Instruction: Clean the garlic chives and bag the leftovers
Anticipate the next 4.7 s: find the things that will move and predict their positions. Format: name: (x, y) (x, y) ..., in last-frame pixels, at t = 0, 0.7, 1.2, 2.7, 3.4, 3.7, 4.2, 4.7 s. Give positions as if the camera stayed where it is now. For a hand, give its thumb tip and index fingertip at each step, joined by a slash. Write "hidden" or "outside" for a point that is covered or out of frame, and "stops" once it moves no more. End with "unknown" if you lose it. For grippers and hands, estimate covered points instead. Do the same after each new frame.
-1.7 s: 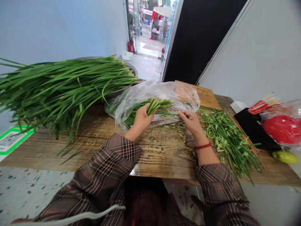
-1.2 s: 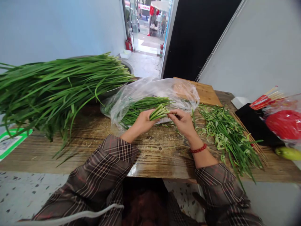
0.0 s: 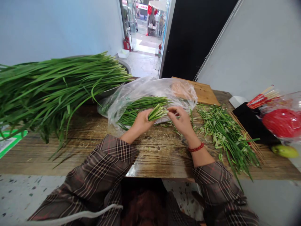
right hand: (170, 112)/(168, 113) (180, 106)/(175, 112) (168, 113)/(168, 118) (168, 115)/(169, 114) (167, 115)/(168, 118) (168, 115)/(167, 116) (175, 111)/(174, 114) (169, 115)/(167, 118)

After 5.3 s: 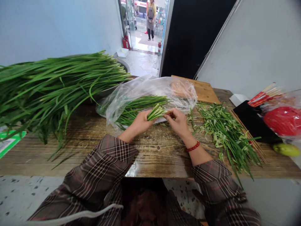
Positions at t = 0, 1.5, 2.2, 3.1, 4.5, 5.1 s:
small bunch of garlic chives: (152, 115) (136, 103) (138, 104) (150, 113) (150, 112) (148, 110)
left hand: (158, 119)/(159, 117) (144, 104)/(144, 103) (146, 104)/(146, 106) (158, 116)/(156, 117) (159, 117)/(157, 114) (158, 115)/(157, 113)
right hand: (164, 115)/(166, 116) (165, 103)/(163, 104) (172, 109)/(172, 111) (169, 110)/(167, 111) (156, 119)/(158, 113) (163, 116)/(161, 112)

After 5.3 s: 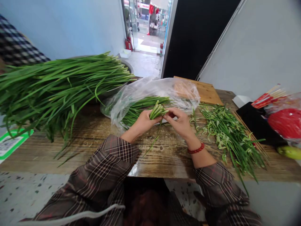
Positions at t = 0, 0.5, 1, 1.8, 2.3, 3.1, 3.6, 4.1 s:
small bunch of garlic chives: (154, 113) (153, 112) (142, 105) (141, 104) (143, 105) (156, 115) stops
left hand: (163, 118)/(162, 118) (158, 114)/(156, 118) (148, 106)/(144, 108) (146, 105)/(147, 103) (148, 106)/(149, 105) (161, 118)/(160, 120) stops
right hand: (165, 115)/(163, 112) (178, 107)/(176, 111) (151, 138)/(150, 135) (164, 101)/(162, 97) (170, 113)/(168, 112) (175, 110)/(172, 116) (166, 118)/(167, 116) (166, 116)/(165, 114)

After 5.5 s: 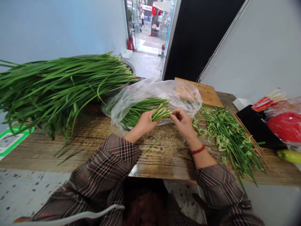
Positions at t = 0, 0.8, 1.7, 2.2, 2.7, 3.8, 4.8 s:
small bunch of garlic chives: (157, 114) (151, 109) (155, 114) (156, 115) (147, 106) (153, 112) (151, 111)
left hand: (161, 119)/(161, 118) (158, 112)/(157, 108) (160, 116)/(158, 119) (161, 119)/(160, 120) (157, 108)/(153, 106) (160, 115)/(158, 116) (159, 113)/(157, 116)
right hand: (170, 115)/(172, 115) (176, 114)/(175, 113) (187, 112)/(183, 111) (170, 115)/(170, 117) (177, 113)/(175, 112) (168, 111)/(167, 112) (181, 104)/(178, 108)

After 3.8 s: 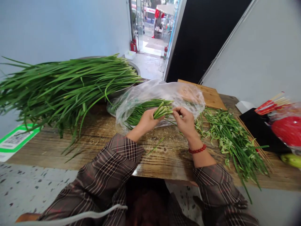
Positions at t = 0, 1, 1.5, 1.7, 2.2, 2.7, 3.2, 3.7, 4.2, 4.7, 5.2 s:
small bunch of garlic chives: (158, 112) (156, 111) (151, 107) (151, 108) (157, 112) (159, 114) (155, 108) (154, 115) (198, 106) (260, 121) (255, 149)
left hand: (165, 116)/(162, 117) (164, 114)/(161, 116) (160, 108)/(158, 107) (159, 108)/(158, 109) (163, 116)/(162, 116) (165, 119)/(164, 117) (162, 112)/(161, 112) (163, 119)/(165, 113) (146, 113)/(150, 109) (161, 124)/(162, 98) (194, 126)/(195, 126)
right hand: (173, 112)/(171, 113) (185, 105)/(182, 109) (172, 115)/(171, 115) (174, 111)/(173, 112) (182, 107)/(179, 112) (172, 112)/(172, 115) (163, 119)/(164, 107) (164, 110)/(161, 105) (238, 91)/(228, 98) outside outside

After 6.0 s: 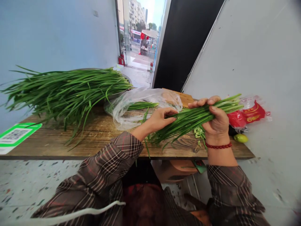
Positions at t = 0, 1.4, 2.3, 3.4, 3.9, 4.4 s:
small bunch of garlic chives: (190, 119) (187, 118) (217, 107) (200, 104) (168, 104) (97, 72)
left hand: (174, 120)/(178, 116) (173, 117)/(173, 117) (146, 117)/(146, 114) (143, 115)/(146, 115) (173, 121)/(176, 94) (107, 73)/(106, 68)
right hand: (211, 105)/(210, 104) (204, 107)/(204, 104) (246, 96)/(253, 92) unknown

